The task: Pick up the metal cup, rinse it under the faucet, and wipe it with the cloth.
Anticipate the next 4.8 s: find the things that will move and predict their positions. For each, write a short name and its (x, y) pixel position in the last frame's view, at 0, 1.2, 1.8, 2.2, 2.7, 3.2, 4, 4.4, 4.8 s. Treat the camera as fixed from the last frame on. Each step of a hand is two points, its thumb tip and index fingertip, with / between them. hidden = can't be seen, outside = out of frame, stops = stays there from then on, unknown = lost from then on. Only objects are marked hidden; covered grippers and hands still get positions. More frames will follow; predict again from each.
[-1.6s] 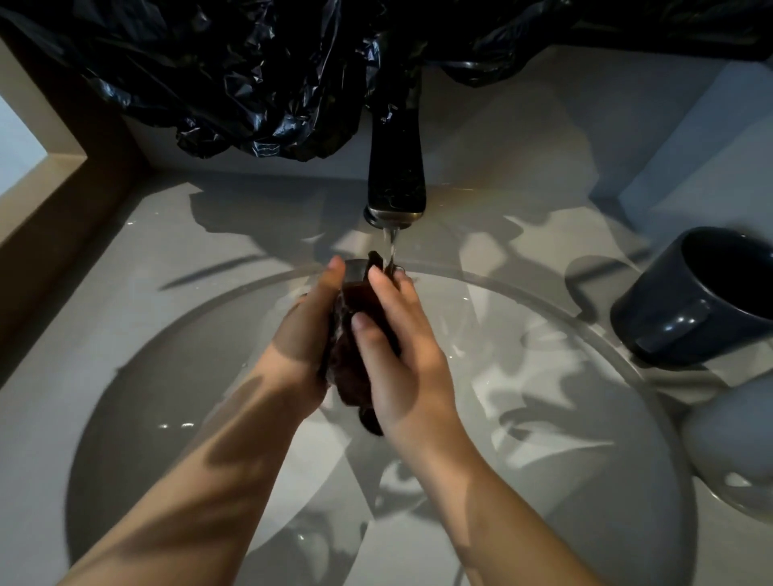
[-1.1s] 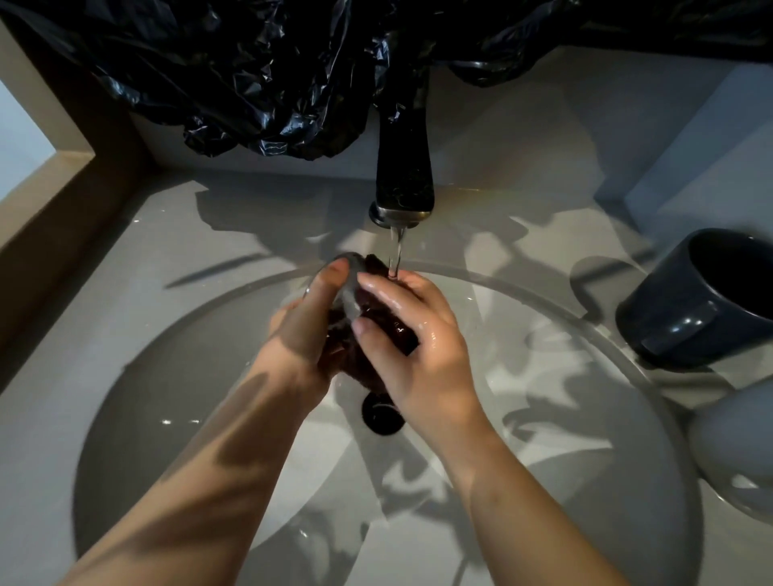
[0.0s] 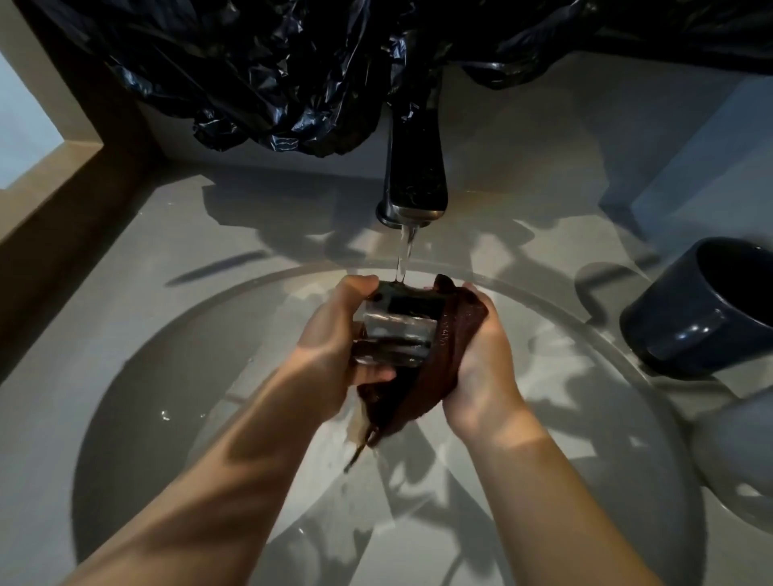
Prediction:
smoky grey metallic-looking cup: (396, 326) (378, 352) (366, 345) (374, 320) (367, 330) (347, 304) (394, 308) (428, 307) (394, 321)
dark brown cloth: (432, 362) (411, 340) (423, 349) (425, 346) (383, 391) (393, 344) (420, 369) (418, 389) (395, 399)
left hand: (380, 278)/(403, 301) (395, 282)/(425, 306) (381, 274)/(413, 307) (400, 288)/(384, 288) (357, 274)/(381, 302) (329, 256)/(365, 278) (382, 251)/(402, 295) (408, 272)/(416, 268) (393, 272)/(390, 281)
right hand: (454, 272)/(405, 291) (414, 267)/(403, 256) (405, 293)/(413, 294) (449, 263)/(465, 286) (322, 382)/(317, 329) (333, 373)/(335, 307) (390, 351)/(380, 313) (398, 336)/(380, 302) (362, 370)/(354, 325)

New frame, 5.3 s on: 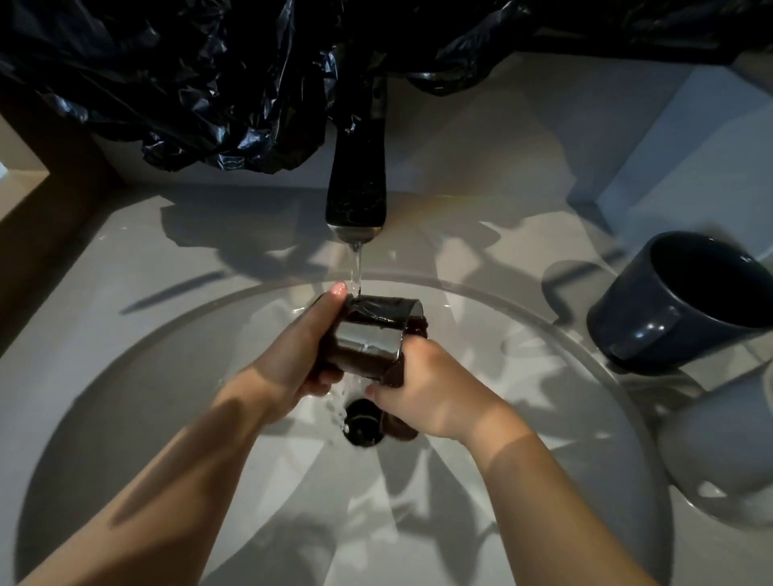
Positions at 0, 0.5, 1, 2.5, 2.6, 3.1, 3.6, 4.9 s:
smoky grey metallic-looking cup: (372, 336) (352, 337) (348, 332) (357, 319) (361, 325) (328, 318) (331, 324) (359, 334)
dark brown cloth: (396, 399) (378, 411) (365, 413) (380, 371) (388, 369) (365, 341) (371, 313) (394, 342)
left hand: (358, 273)/(377, 321) (343, 287)/(357, 326) (339, 273)/(349, 318) (357, 288)/(343, 282) (367, 298)/(355, 287) (317, 271)/(323, 295) (319, 289)/(349, 314) (373, 327)/(367, 304)
right hand: (365, 381)/(356, 354) (333, 381)/(323, 345) (327, 370)/(315, 332) (372, 284)/(358, 303) (386, 281)/(365, 307) (369, 295)/(372, 266) (347, 295)/(369, 275) (388, 273)/(365, 255)

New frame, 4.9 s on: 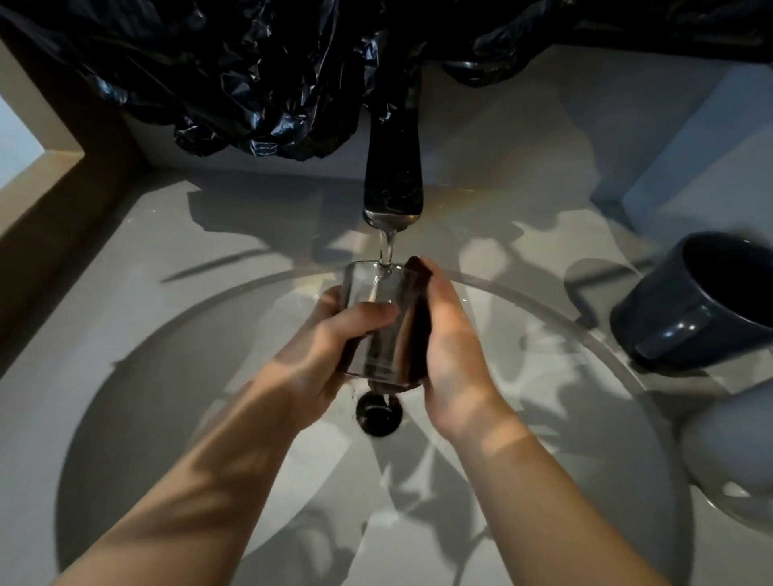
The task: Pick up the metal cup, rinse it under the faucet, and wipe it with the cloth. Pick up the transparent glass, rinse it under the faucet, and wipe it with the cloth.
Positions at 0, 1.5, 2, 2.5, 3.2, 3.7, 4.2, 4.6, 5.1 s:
smoky grey metallic-looking cup: (383, 324) (355, 374) (316, 376) (320, 399) (391, 407) outside outside outside outside
dark brown cloth: (417, 332) (433, 441) (464, 474) (473, 495) (540, 516) outside outside outside outside
left hand: (399, 316)/(389, 295) (381, 408)/(362, 333) (313, 395)/(355, 344) (303, 419)/(350, 355) (438, 462)/(408, 334) outside outside outside outside
right hand: (414, 264)/(391, 246) (410, 381)/(405, 386) (407, 389)/(429, 419) (464, 430)/(458, 431) (528, 421)/(541, 442) outside outside outside outside

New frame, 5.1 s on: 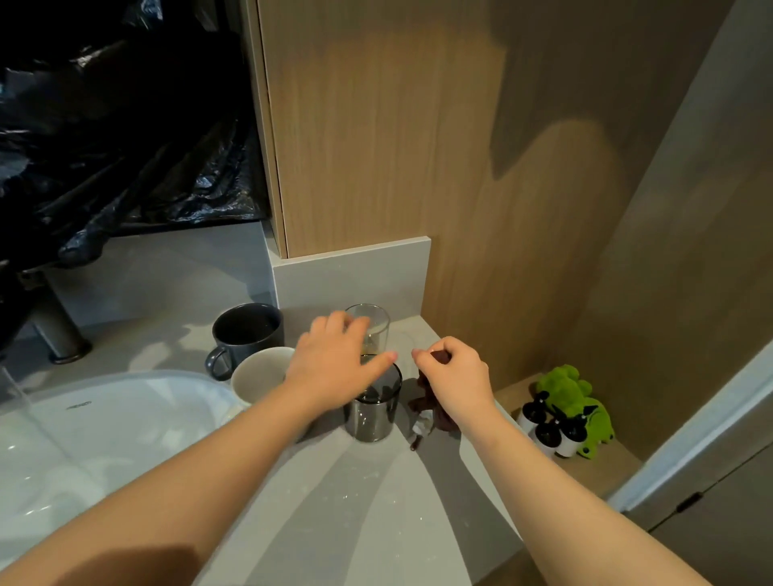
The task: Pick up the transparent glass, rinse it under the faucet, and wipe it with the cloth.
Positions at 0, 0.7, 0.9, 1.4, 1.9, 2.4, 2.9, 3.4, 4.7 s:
dark brown cloth: (431, 401) (427, 354) (405, 312) (148, 304) (65, 443) (111, 440) (122, 427) (112, 423) (70, 473)
clear iridescent glass: (368, 329) (364, 328) (344, 296) (99, 316) (41, 440) (46, 461) (31, 464) (54, 459) (47, 445)
left hand: (395, 347)/(368, 312) (386, 336)/(345, 307) (369, 296)/(324, 260) (131, 320)/(82, 267) (64, 448)/(34, 404) (69, 454)/(47, 421) (29, 421)/(71, 447) (56, 411)/(72, 440) (30, 401)/(71, 413)
right hand: (415, 345)/(423, 362) (410, 307)/(417, 322) (386, 264)/(394, 279) (106, 250)/(121, 271) (37, 405)/(50, 418) (102, 398)/(107, 412) (112, 387)/(120, 398) (105, 374)/(129, 384) (50, 400)/(58, 380)

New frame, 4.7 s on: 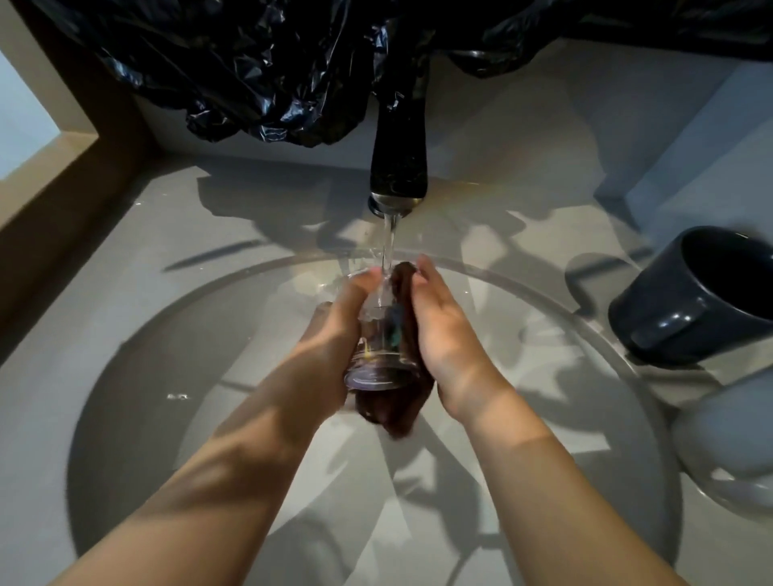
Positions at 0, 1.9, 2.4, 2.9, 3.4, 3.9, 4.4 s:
dark brown cloth: (403, 375) (360, 348) (371, 357) (381, 368) (392, 369) (397, 370) (391, 382)
clear iridescent glass: (382, 326) (347, 288) (347, 303) (360, 314) (368, 309) (363, 318) (361, 322)
left hand: (379, 265)/(397, 290) (337, 243)/(377, 278) (329, 236)/(370, 272) (350, 251)/(386, 283) (346, 240)/(378, 275) (351, 253)/(394, 295) (352, 240)/(392, 282)
right hand: (400, 272)/(396, 243) (325, 323)/(355, 248) (359, 277)/(377, 236) (382, 260)/(390, 228) (372, 263)/(365, 237) (378, 261)/(382, 232) (371, 271)/(391, 238)

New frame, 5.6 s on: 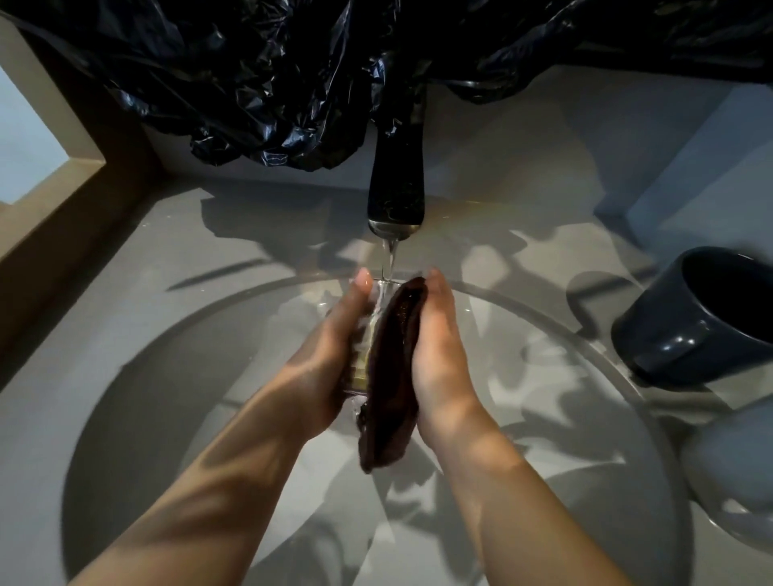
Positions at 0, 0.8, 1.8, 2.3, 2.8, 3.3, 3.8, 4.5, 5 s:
dark brown cloth: (391, 375) (390, 357) (354, 383) (349, 373) (395, 388) (417, 384) (373, 361) (384, 363) (431, 404)
clear iridescent glass: (367, 336) (364, 329) (361, 300) (347, 295) (363, 318) (372, 362) (369, 343) (365, 319) (388, 368)
left hand: (375, 271)/(415, 300) (355, 263)/(405, 294) (351, 267)/(379, 283) (353, 255)/(365, 281) (383, 329)/(362, 257) (377, 307)/(385, 315) (368, 281)/(355, 298) (352, 280)/(372, 300) (399, 324)/(410, 299)
right hand: (408, 269)/(400, 254) (406, 266)/(413, 240) (351, 318)/(377, 259) (345, 308)/(367, 257) (406, 286)/(385, 304) (404, 299)/(389, 306) (392, 300)/(402, 278) (412, 282)/(404, 262) (409, 309)/(392, 314)

